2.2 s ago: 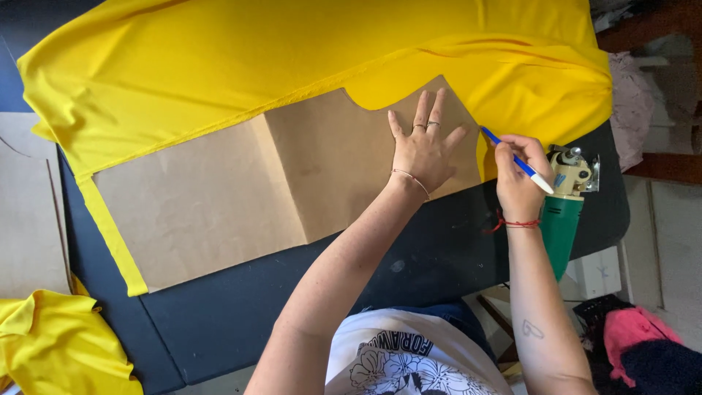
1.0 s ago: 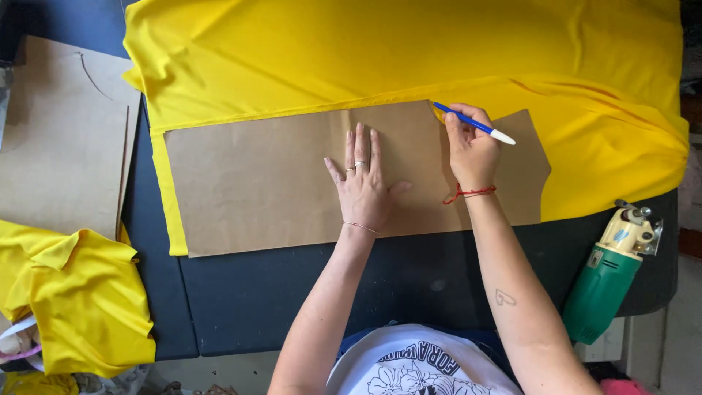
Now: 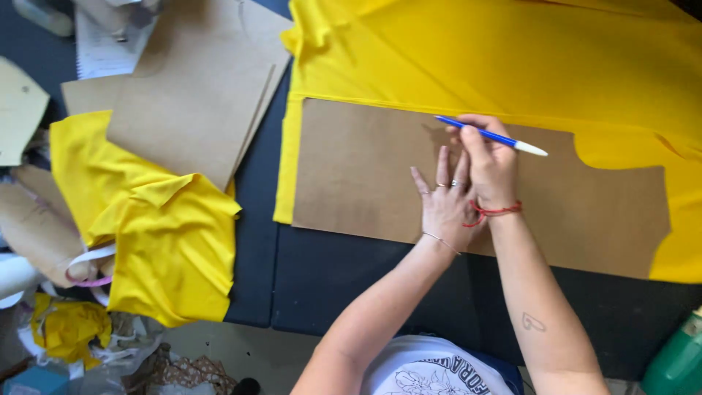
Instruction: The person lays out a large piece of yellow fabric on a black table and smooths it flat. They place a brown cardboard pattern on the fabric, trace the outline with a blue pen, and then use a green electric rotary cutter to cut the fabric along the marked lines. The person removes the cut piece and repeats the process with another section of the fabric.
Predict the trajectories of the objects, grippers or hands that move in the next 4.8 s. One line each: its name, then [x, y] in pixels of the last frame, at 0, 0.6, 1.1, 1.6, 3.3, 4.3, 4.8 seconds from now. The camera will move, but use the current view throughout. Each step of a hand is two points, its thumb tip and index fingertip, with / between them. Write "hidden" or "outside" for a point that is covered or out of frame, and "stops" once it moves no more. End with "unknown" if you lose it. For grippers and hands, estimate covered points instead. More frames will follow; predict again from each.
blue pen with white cap: [491, 136] [415, 105] [638, 148] [305, 178] hidden [589, 318] [589, 318]
brown cardboard pattern: [483, 187] [483, 187] [483, 187] [483, 187] [455, 193] [175, 89] [175, 89]
green electric rotary cutter: [680, 360] [680, 360] [680, 360] hidden hidden hidden outside
large yellow fabric: [505, 75] [505, 75] [505, 75] [505, 75] [505, 75] [509, 112] [524, 132]
left hand: [487, 213]/[486, 167] [481, 199]/[477, 164] [494, 208]/[486, 159] [491, 211]/[482, 160] [366, 229]/[388, 214] [316, 113]/[301, 113] [294, 116]/[290, 115]
right hand: [466, 126]/[461, 117] [391, 105]/[386, 100] [607, 137]/[603, 136] [293, 195]/[293, 193] unknown

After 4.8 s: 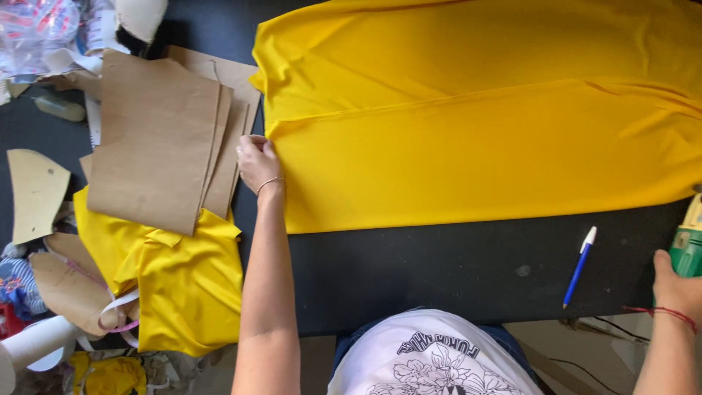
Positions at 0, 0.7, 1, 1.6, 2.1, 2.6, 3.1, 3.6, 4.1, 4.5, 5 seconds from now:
green electric rotary cutter: [689, 244] [690, 263] outside [694, 199] [692, 162] outside [691, 113] [692, 77] [662, 66] [630, 63] [593, 77]
large yellow fabric: [477, 115] [449, 118] stops
left hand: [266, 144]/[262, 144] [576, 232]/[592, 215] [600, 221]/[614, 199] [599, 213]/[609, 202] [596, 213]/[607, 200] [606, 208]/[609, 204] [616, 201]/[630, 194] [613, 197]/[631, 190] stops
right hand: [660, 252]/[671, 278] [647, 287]/[657, 276] [656, 269]/[663, 259] [642, 235]/[653, 228] [644, 192]/[647, 195] [673, 206]/[677, 196] [653, 162]/[658, 154] [694, 133]/[677, 104] [681, 114]/[650, 72] [656, 113]/[627, 93] [615, 133]/[604, 111]

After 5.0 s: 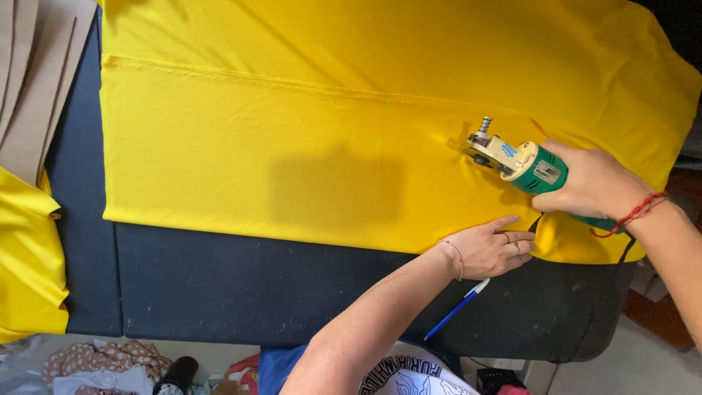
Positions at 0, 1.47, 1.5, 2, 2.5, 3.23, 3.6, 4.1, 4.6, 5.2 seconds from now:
green electric rotary cutter: [532, 168] [513, 113] [511, 114] [446, 95] [378, 81] [256, 58] [197, 49] [117, 35] [45, 65] [110, 315]
left hand: [513, 260]/[531, 257] [339, 180]/[356, 146] [338, 181]/[356, 147] [332, 172]/[353, 147] [331, 172]/[351, 146] [329, 168]/[344, 143] [327, 168]/[341, 144] [336, 170]/[351, 143] [248, 221]/[243, 187] [16, 226]/[23, 227]
right hand: [540, 204]/[540, 171] [524, 149]/[514, 103] [522, 149]/[513, 102] [463, 131]/[459, 100] [394, 113]/[392, 82] [272, 92]/[278, 62] [213, 83]/[222, 51] [136, 70]/[148, 38] [67, 124]/[51, 54] [84, 329]/[118, 313]

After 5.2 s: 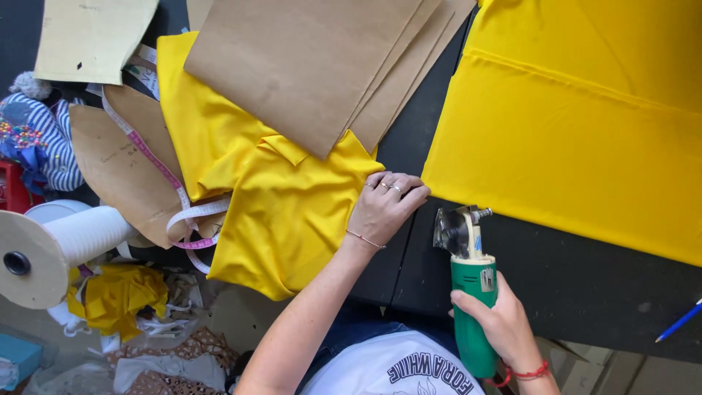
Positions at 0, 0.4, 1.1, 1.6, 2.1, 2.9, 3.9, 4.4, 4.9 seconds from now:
green electric rotary cutter: [472, 283] [449, 257] [465, 198] [487, 129] [486, 158] [658, 311] outside outside outside
large yellow fabric: [598, 71] [598, 71] [598, 71] [598, 71] [598, 71] [598, 71] [598, 71] [598, 71] outside
yellow fabric garment panel: [570, 159] [570, 159] [570, 159] [570, 159] [570, 159] [570, 159] [637, 179] outside outside
narrow yellow fabric strip: hidden hidden [437, 145] [444, 128] [270, 277] hidden hidden hidden hidden
left hand: [424, 191]/[424, 192] [417, 185]/[420, 193] [419, 185]/[417, 187] [414, 192]/[419, 194] [205, 292]/[209, 287] [324, 239]/[325, 233] [546, 156]/[516, 149] outside outside
right hand: [454, 293]/[463, 283] [437, 257]/[449, 255] [438, 184]/[465, 193] [456, 110]/[491, 129] [478, 157]/[480, 156] [631, 305]/[645, 322] outside outside outside

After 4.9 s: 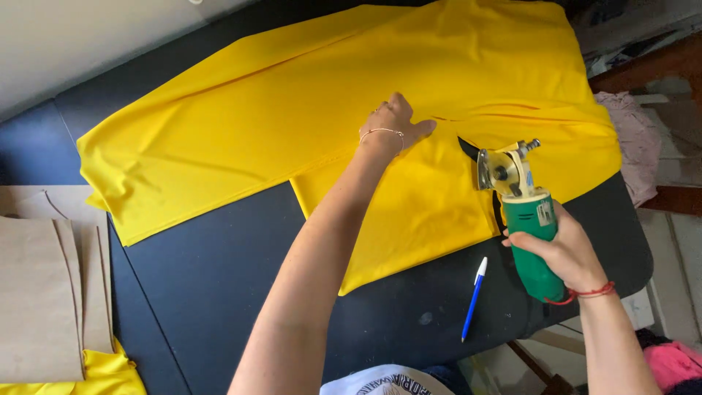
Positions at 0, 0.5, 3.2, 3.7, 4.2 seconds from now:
green electric rotary cutter: [526, 219] [514, 197] hidden hidden hidden
large yellow fabric: [340, 93] [337, 92] [19, 331] stops
yellow fabric garment panel: [406, 214] [406, 214] [195, 283] outside outside
left hand: [434, 123]/[400, 116] [437, 91]/[431, 94] outside outside outside
right hand: [511, 235]/[517, 212] [499, 214]/[505, 199] [168, 338]/[167, 320] outside outside

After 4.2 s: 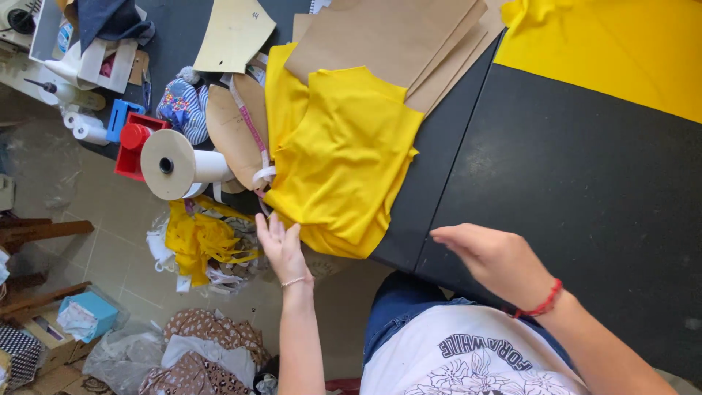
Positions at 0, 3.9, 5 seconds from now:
left hand: [298, 220]/[260, 212] [445, 157]/[434, 143] [448, 81]/[464, 64]
right hand: [454, 244]/[436, 236] outside [512, 215]/[512, 184]

